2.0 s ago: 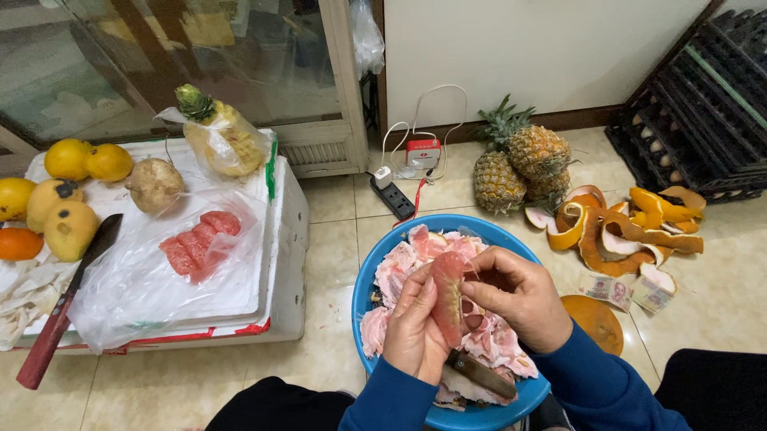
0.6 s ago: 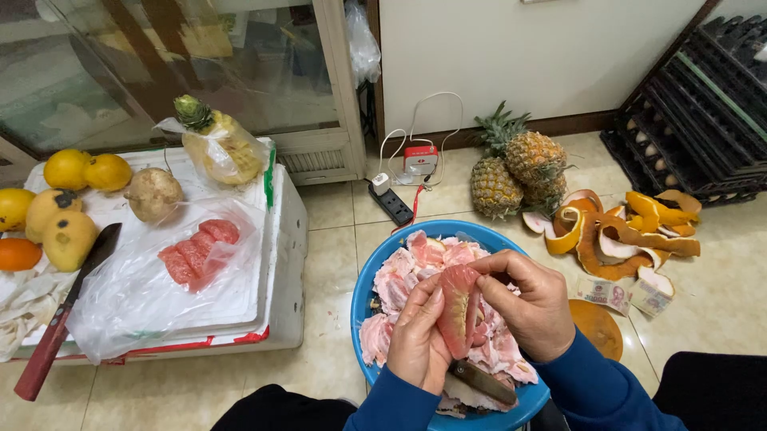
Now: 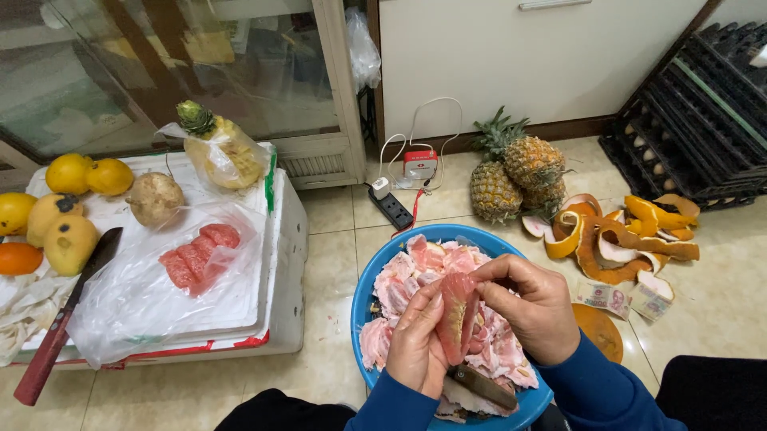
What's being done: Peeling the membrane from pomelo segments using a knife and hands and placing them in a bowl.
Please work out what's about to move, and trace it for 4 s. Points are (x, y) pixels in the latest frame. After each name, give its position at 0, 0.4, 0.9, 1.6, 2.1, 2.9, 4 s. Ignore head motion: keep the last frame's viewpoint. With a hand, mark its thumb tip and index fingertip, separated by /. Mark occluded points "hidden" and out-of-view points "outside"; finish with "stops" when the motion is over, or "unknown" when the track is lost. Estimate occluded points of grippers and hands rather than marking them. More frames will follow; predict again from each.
pink pomelo segment: (457, 316) (456, 316) (453, 317) (451, 316) (450, 312) (448, 297) (453, 291)
left hand: (439, 297)/(447, 278) (440, 298)/(448, 276) (440, 296)/(454, 277) (438, 293)/(449, 281) (437, 291)/(448, 281) (476, 305)/(453, 266) (457, 293)/(455, 272)
right hand: (478, 286)/(475, 282) (477, 286)/(478, 281) (471, 288)/(472, 282) (467, 289)/(469, 283) (465, 286)/(468, 280) (463, 294)/(465, 288) (458, 297)/(463, 288)

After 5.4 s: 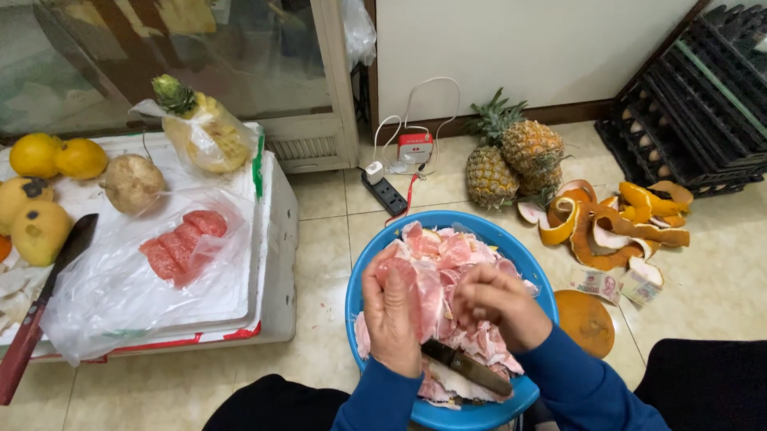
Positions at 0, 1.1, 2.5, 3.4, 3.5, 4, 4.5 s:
pink pomelo segment: (405, 291) (413, 295) (415, 306) (430, 297) (430, 298) (436, 301) (438, 309)
left hand: (389, 277)/(394, 254) (402, 266)/(409, 245) (385, 268)/(418, 246) (423, 281)/(414, 254) (424, 282)/(413, 255) (432, 285)/(418, 259) (429, 288)/(423, 264)
right hand: (461, 291)/(463, 296) (469, 259)/(473, 272) (491, 334)/(495, 316) (439, 286)/(444, 286) (439, 287)/(445, 288) (448, 288)/(450, 289) (450, 293)/(453, 292)

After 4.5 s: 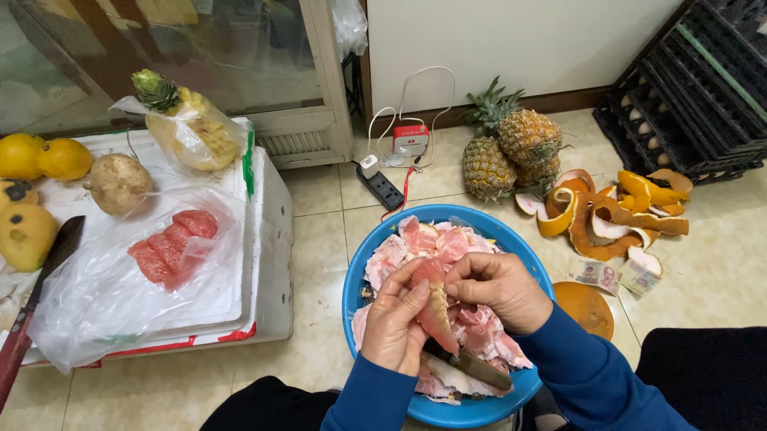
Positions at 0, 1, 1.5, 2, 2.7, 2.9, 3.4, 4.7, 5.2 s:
pink pomelo segment: (434, 305) (424, 304) (411, 300) (394, 299) (397, 289) (395, 287) (388, 288) stops
left hand: (425, 284)/(419, 259) (412, 278)/(413, 258) (397, 276)/(393, 258) (381, 281)/(373, 263) (400, 296)/(392, 275) (403, 292)/(389, 270) (392, 287)/(376, 267) (390, 288)/(371, 266) (382, 288)/(363, 267)
right hand: (447, 288)/(450, 288) (441, 295)/(441, 286) (431, 297)/(434, 291) (407, 288)/(408, 284) (408, 286)/(423, 284) (410, 284)/(424, 281) (405, 288)/(413, 293) (405, 298)/(413, 297) (415, 288)/(417, 286)

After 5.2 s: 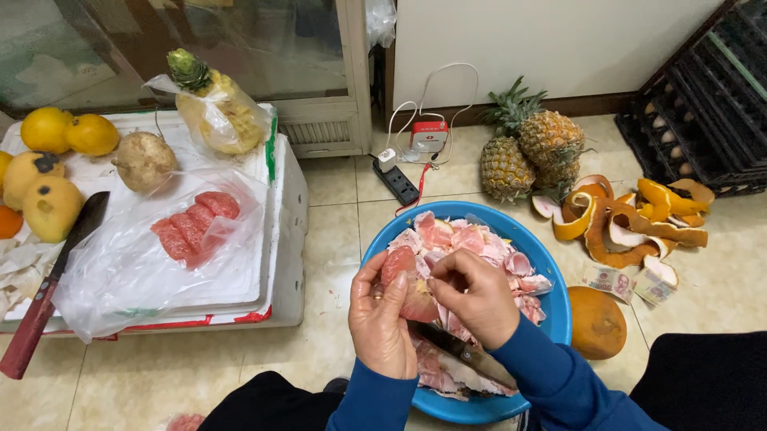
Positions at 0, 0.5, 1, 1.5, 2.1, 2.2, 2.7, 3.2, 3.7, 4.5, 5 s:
pink pomelo segment: (407, 284) (418, 290) (411, 283) (415, 285) (409, 283) (408, 281) (400, 276) (409, 284) (414, 294) (412, 290) (392, 292)
left hand: (401, 277)/(382, 256) (401, 275)/(397, 251) (399, 270)/(390, 247) (402, 271)/(395, 246) (393, 269)/(385, 246) (397, 269)/(385, 246) (397, 273)/(382, 253) (396, 272)/(386, 249) (394, 274)/(392, 250) (394, 272)/(391, 249) (362, 265)/(373, 239)
right hand: (433, 280)/(435, 278) (434, 289)/(436, 289) (425, 296)/(424, 285) (430, 297)/(434, 289) (439, 286)/(440, 280) (427, 299)/(428, 291) (424, 295)/(430, 298) (430, 302)/(431, 301) (443, 308)/(439, 306) (431, 306)/(433, 304) (465, 305)/(449, 288)

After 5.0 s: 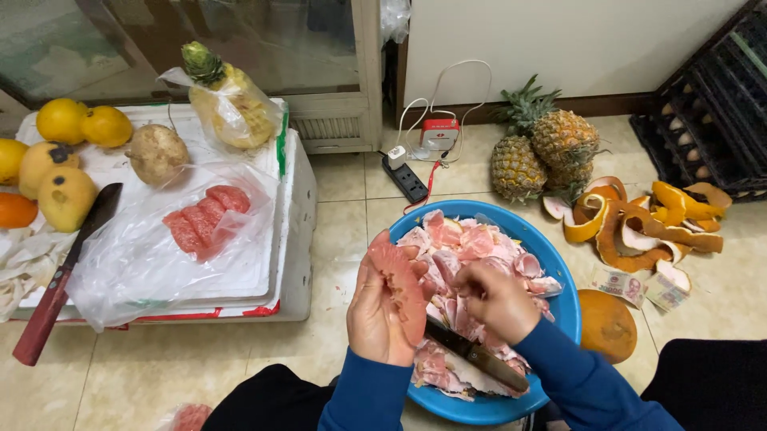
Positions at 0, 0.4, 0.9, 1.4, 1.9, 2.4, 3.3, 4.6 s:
pink pomelo segment: (401, 291) (397, 294) (402, 297) (398, 297) (399, 296) (385, 287) (369, 284) (392, 291)
small knife with dark blade and brown handle: (473, 353) (447, 340) (446, 343) (451, 332) (456, 366) (380, 381) (318, 368) (340, 349)
left hand: (372, 263)/(383, 237) (365, 258)/(393, 241) (369, 256)/(385, 234) (365, 257)/(392, 237) (365, 257)/(380, 237) (351, 258)/(377, 241) (329, 269)/(350, 246) (364, 263)/(372, 241)
right hand: (474, 305)/(458, 287) (461, 361)/(447, 322) (474, 366)/(453, 315) (482, 337)/(459, 298) (468, 334)/(459, 263) (437, 388)/(428, 312) (399, 382)/(400, 302) (445, 355)/(415, 305)

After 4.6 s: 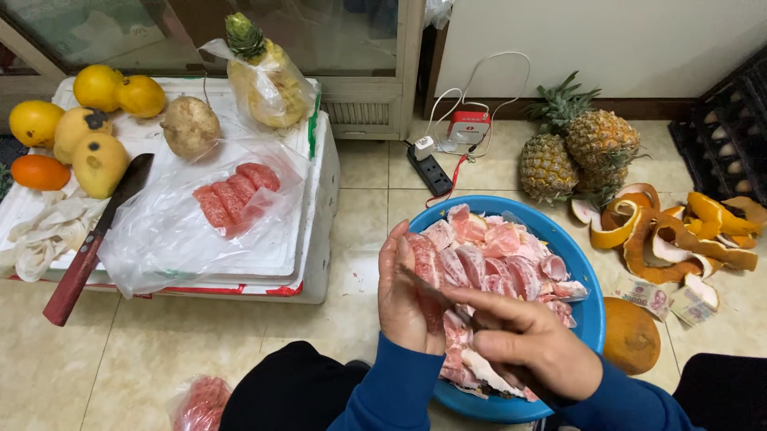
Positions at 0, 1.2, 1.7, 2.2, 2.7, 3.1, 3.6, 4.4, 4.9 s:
pink pomelo segment: (424, 275) (409, 258) (415, 251) (412, 260) (419, 257) (429, 256) (438, 283) (452, 284) (469, 275)
small knife with dark blade and brown handle: (453, 308) (465, 336) (439, 298) (459, 335) (440, 308) (457, 303) (593, 244) (518, 329) (498, 304)
left hand: (399, 245)/(406, 224) (378, 240)/(388, 214) (396, 251)/(389, 223) (380, 246)/(383, 219) (400, 256)/(390, 225) (421, 261)/(405, 225) (415, 254)/(420, 225) (435, 262)/(446, 226) (461, 272)/(471, 234)
right hand: (476, 343)/(446, 292) (471, 380)/(476, 289) (445, 343)/(457, 258) (466, 380)/(475, 293) (449, 353)/(455, 272) (470, 352)/(458, 285) (610, 259)/(560, 207) (531, 371)/(517, 279) (504, 347)/(495, 250)

